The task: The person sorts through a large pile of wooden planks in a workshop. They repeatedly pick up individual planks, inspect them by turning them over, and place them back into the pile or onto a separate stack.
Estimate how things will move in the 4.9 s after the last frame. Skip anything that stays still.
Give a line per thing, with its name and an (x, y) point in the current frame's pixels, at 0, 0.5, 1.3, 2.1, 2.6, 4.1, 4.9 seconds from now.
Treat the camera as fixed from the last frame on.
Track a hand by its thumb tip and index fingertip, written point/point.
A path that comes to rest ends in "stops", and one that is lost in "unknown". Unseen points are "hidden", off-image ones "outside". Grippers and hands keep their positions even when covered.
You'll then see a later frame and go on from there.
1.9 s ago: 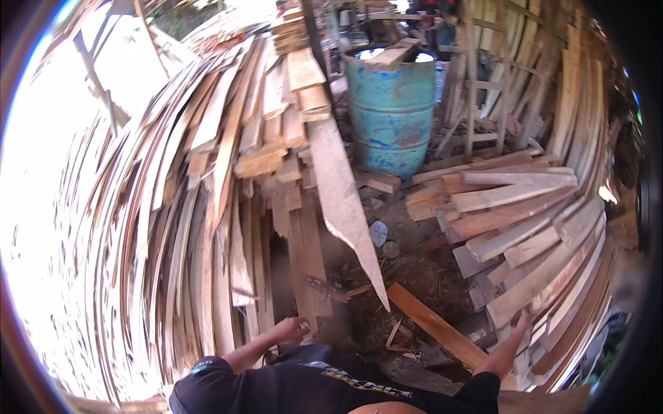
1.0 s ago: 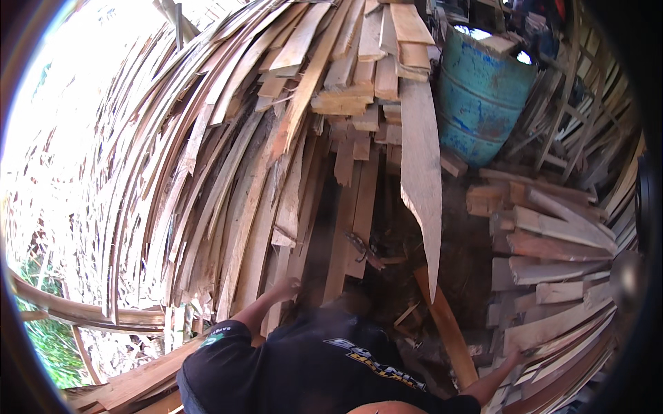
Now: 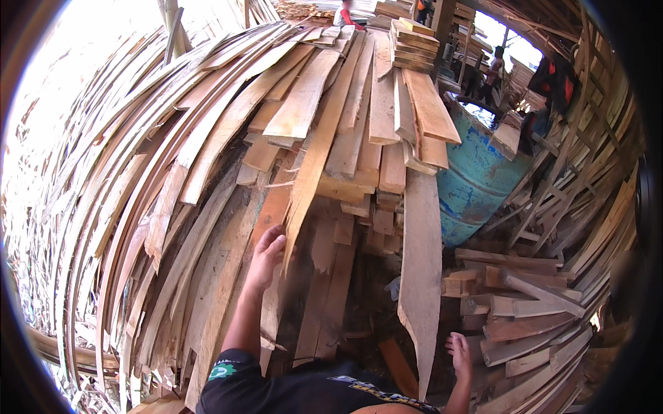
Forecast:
wide tan plank: (236, 116) (236, 116) (236, 116) (244, 112) (252, 22) (259, 113) (256, 127)
left hand: (281, 237)/(283, 227) (293, 225)/(309, 217) (227, 253)/(223, 239) (201, 197)/(206, 187) (205, 8)/outside (228, 217)/(222, 195) (166, 206)/(172, 181)
right hand: (455, 337)/(451, 335) (433, 332)/(444, 336) (431, 301)/(437, 292) (391, 295)/(394, 281) (389, 300)/(392, 290) (387, 281)/(388, 270) (271, 123)/(274, 108)

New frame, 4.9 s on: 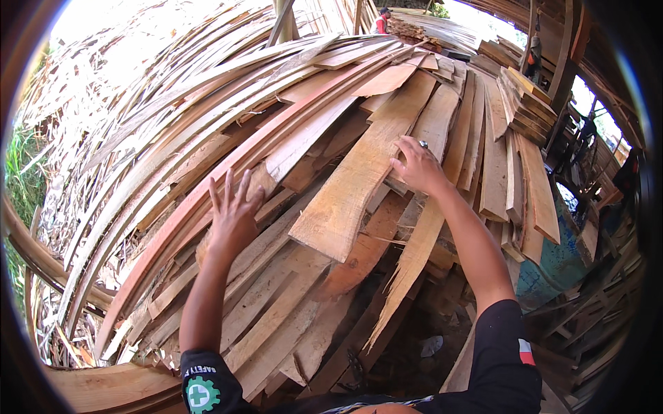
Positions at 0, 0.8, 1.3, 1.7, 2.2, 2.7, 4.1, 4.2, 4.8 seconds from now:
long thin pale plank: (295, 145) (285, 62) (311, 101) (309, 114) (311, 124) (280, 177) (300, 156) stops
left hand: (245, 213)/(261, 187) (158, 108)/(178, 94) (211, 191)/(217, 166) (229, 199)/(234, 172) (210, 239)/(214, 212) (185, 323)/(193, 301) (202, 282)/(191, 257) (208, 279)/(196, 254) (285, 212)/(280, 185)
right hand: (394, 160)/(399, 142) (395, 174)/(395, 156) (392, 175)/(391, 156) (393, 171)/(393, 159) (391, 171)/(389, 156) (387, 175)/(393, 153) (395, 188)/(397, 156) (394, 188)/(397, 156) (392, 191)/(395, 161)

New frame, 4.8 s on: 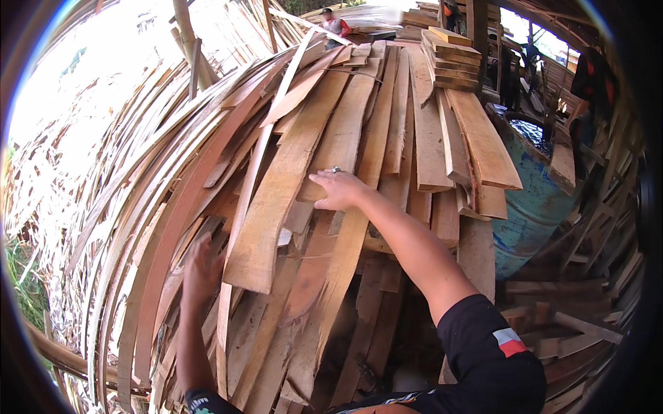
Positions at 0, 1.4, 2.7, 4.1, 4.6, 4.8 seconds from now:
pinkish tapered plank: (300, 88) (334, 62) (372, 226) (494, 273) (436, 334) (433, 344)
left hand: (222, 259)/(211, 237) (270, 82)/(273, 83) (391, 360)/(385, 352) (444, 323)/(463, 317) (459, 348)/(481, 346) (465, 363)/(484, 367)
right hand: (318, 204)/(314, 174) (313, 209)/(312, 185) (382, 239)/(376, 240) unknown

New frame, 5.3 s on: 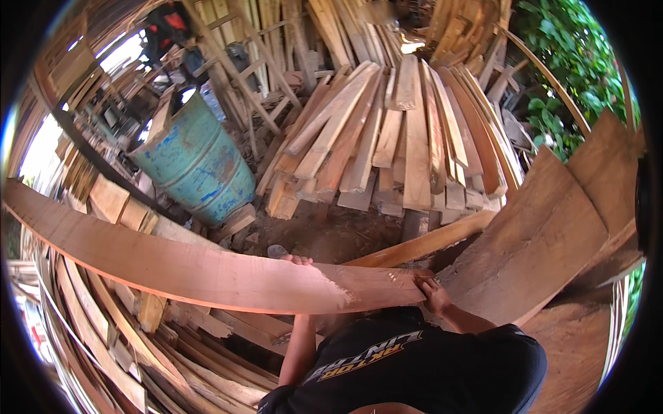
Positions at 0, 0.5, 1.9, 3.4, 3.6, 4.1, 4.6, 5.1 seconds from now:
pinkish tapered plank: (223, 279) (252, 216) (420, 219) (450, 130) stops
left hand: (282, 273)/(290, 260) (336, 259)/(346, 251) (431, 217)/(428, 218) (330, 360)/(323, 360) (319, 363)/(311, 363) (295, 351)/(290, 351) (346, 392)/(349, 394) (337, 393)/(339, 392)
right hand: (424, 298)/(417, 280) (416, 322)/(417, 309) (423, 336)/(419, 347) (462, 185)/(470, 178) (459, 214)/(462, 210) (373, 297)/(370, 299) (320, 280)/(319, 280) (323, 274)/(326, 277)

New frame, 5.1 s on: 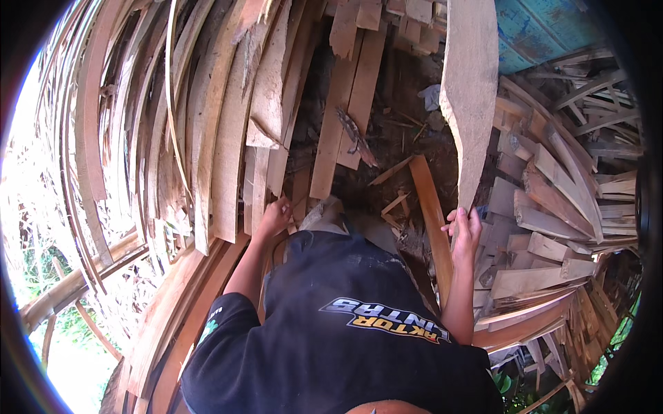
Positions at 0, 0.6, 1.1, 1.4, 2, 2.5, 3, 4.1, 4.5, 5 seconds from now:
long reddish and brown plank pair: (90, 88) (90, 88) (90, 88) (90, 88) (90, 88) (90, 88) (90, 88) (115, 6) hidden hidden
left hand: (289, 208)/(289, 209) (246, 107)/(229, 97) (253, 114)/(236, 103) (253, 115)/(237, 105) (257, 119)/(237, 106) (257, 117)/(237, 105) (258, 115)/(241, 107) (106, 112)/(84, 90) unknown
right hand: (461, 208)/(455, 209) (457, 210)/(469, 208) (451, 222)/(475, 218) (451, 217)/(473, 215) (450, 213)/(464, 213) (463, 217)/(470, 219) outside outside stops

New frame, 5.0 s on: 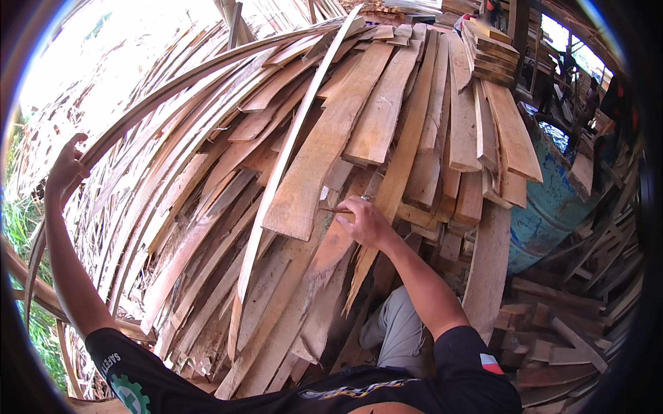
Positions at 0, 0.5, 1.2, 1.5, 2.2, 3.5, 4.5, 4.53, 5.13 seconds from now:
long thin pale plank: (282, 160) (282, 160) (282, 160) (263, 170) (249, 181) (205, 230) stops
long reddish and brown plank pair: (145, 107) (155, 131) (233, 182) (232, 184) (220, 189) (191, 235) stops
long narrow pale slat: (176, 150) (176, 150) (176, 150) (176, 150) (176, 150) (123, 236) (85, 184) (79, 187) (97, 167)
left hand: (81, 173)/(84, 138) (105, 199)/(104, 170) (210, 270)/(202, 249) (210, 269)/(204, 250) (191, 265)/(189, 250) (117, 272)/(125, 270) (46, 231)/(49, 225) (43, 229)/(46, 223) (47, 233)/(50, 224)
right hand: (340, 217)/(341, 209) (339, 217)/(341, 209) (345, 216)/(347, 210) (346, 215)/(348, 209) (350, 217)/(352, 213) (354, 213)/(355, 209) (348, 219)/(349, 213) stops

